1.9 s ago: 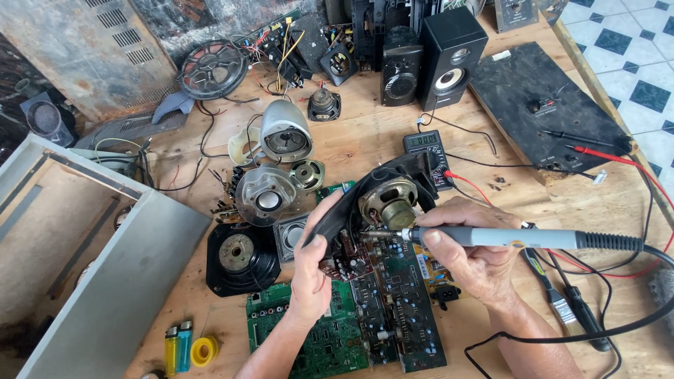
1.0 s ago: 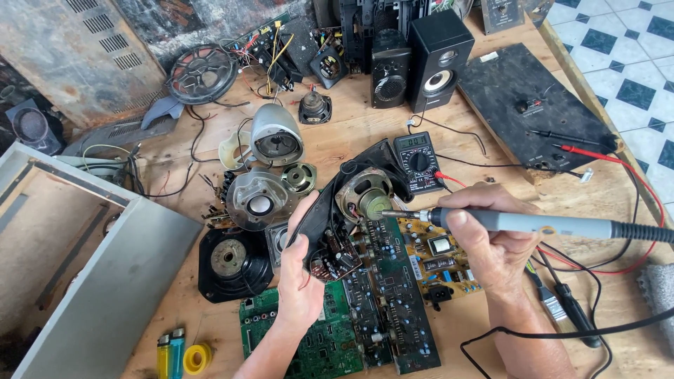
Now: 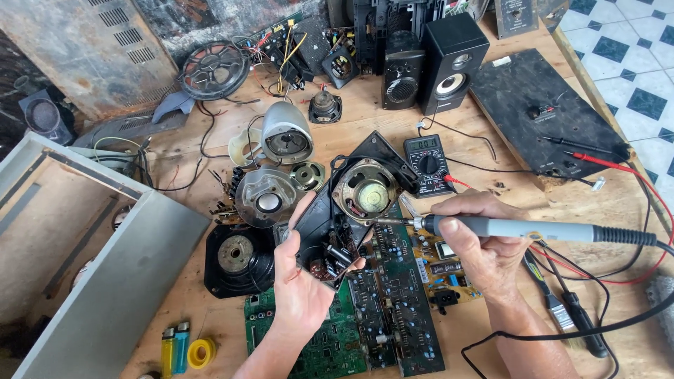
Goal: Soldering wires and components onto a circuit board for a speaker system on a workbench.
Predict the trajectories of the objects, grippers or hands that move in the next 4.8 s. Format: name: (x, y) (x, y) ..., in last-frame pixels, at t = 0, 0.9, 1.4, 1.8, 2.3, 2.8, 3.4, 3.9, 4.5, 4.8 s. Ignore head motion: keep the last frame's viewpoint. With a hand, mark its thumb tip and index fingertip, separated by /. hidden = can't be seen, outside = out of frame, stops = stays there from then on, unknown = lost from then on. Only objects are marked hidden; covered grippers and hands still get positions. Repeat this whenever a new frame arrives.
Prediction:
black speaker panel with driver and circuit board: (345, 211) (351, 217) (348, 215) (346, 214) (323, 209) (325, 210) (329, 209) stops
gray soldering iron: (511, 228) (488, 239) (483, 238) (481, 240) (455, 285) (440, 298) (436, 297) (432, 295) stops
left hand: (297, 233)/(315, 197) (317, 246)/(317, 199) (311, 245)/(312, 199) (310, 247)/(309, 200) (291, 256)/(287, 202) (294, 256)/(289, 201) (299, 254)/(294, 200) stops
right hand: (447, 219)/(441, 211) (421, 223)/(418, 216) (416, 225)/(414, 217) (415, 227)/(412, 218) (394, 271)/(397, 242) (381, 270)/(384, 249) (379, 268)/(383, 250) stops

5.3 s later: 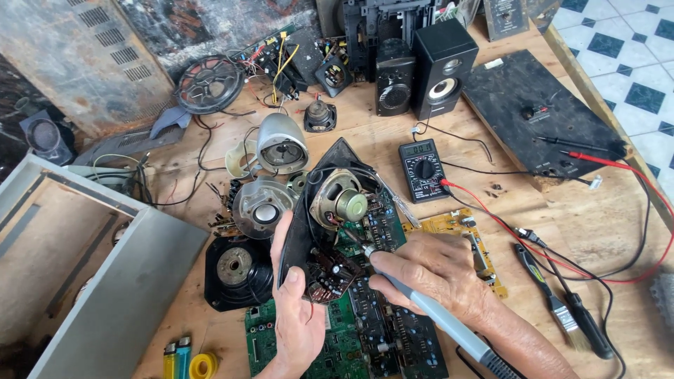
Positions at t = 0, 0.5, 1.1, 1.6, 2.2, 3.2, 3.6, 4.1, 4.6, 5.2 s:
black speaker panel with driver and circuit board: (326, 219) (324, 220) (322, 222) (333, 223) (337, 225) (334, 223) (345, 222) (360, 224) (361, 228) (356, 235)
gray soldering iron: (428, 305) (441, 296) (450, 274) (472, 274) (464, 276) (477, 268) (471, 263) (496, 261) (488, 289) (481, 291)
left hand: (295, 267)/(287, 213) (293, 268)/(288, 213) (294, 269)/(289, 216) (302, 266)/(299, 215) (308, 268)/(304, 214) (297, 266)/(301, 213) (288, 253)/(315, 208) (284, 251)/(321, 206) (279, 250)/(320, 205) (275, 266)/(320, 217)
right hand: (371, 276)/(375, 258) (375, 272)/(379, 253) (385, 256)/(387, 241) (405, 259)/(402, 239) (397, 259)/(395, 240) (408, 257)/(409, 237) (411, 258)/(407, 241) (436, 259)/(427, 240) (418, 284)/(414, 258) (414, 296)/(410, 261)

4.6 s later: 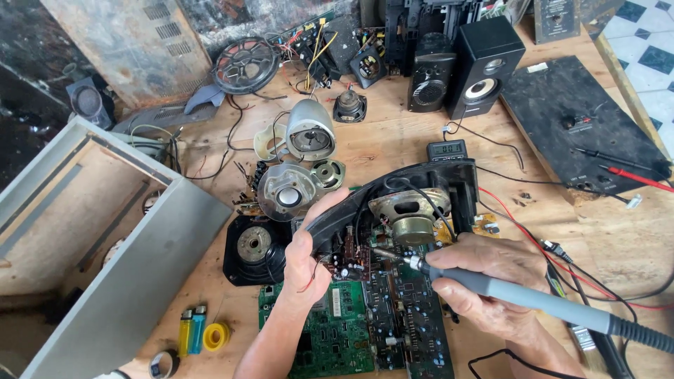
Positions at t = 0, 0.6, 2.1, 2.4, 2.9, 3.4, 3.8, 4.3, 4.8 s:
gray soldering iron: (512, 294) (503, 295) (500, 289) (490, 294) (489, 282) (507, 292) (499, 291) stops
left hand: (304, 231)/(346, 193) (299, 245)/(345, 204) (307, 251)/(351, 212) (324, 255)/(364, 212) (329, 253)/(367, 212) (317, 256)/(358, 214) (303, 256)/(345, 212) (296, 250)/(340, 206) (295, 253)/(338, 208)
right hand: (439, 280)/(436, 255) (433, 292)/(432, 258) (427, 289)/(427, 258) (421, 296)/(421, 265) (415, 283)/(417, 258) (437, 289)/(434, 260) (427, 287)/(426, 261) stops

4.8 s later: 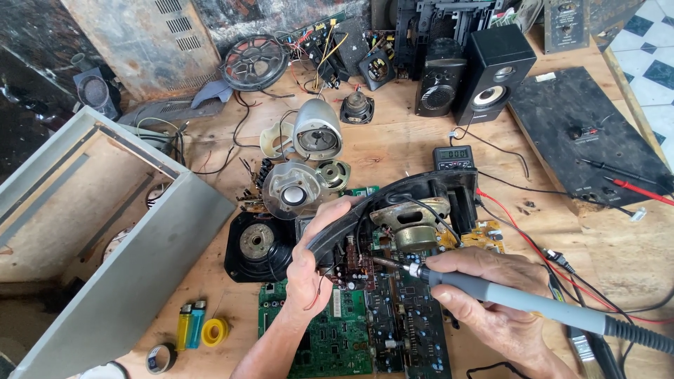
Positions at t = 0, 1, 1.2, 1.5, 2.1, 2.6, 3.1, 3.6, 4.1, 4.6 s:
black speaker panel with driver and circuit board: (385, 223) (388, 225) (389, 226) (389, 226) (389, 222) (382, 215) (382, 216) (382, 214) (383, 213) (375, 211)
gray soldering iron: (508, 297) (505, 298) (506, 298) (506, 298) (496, 283) (505, 284) (500, 281) (497, 278) (494, 276) (499, 274)
right hand: (437, 287)/(434, 265) (433, 289)/(433, 266) (434, 290)/(433, 266) (433, 290)/(433, 266) (427, 277)/(426, 251) (435, 276)/(433, 256) (429, 272)/(427, 252) (427, 270)/(426, 251) (425, 266)/(423, 248) (433, 267)/(429, 249)

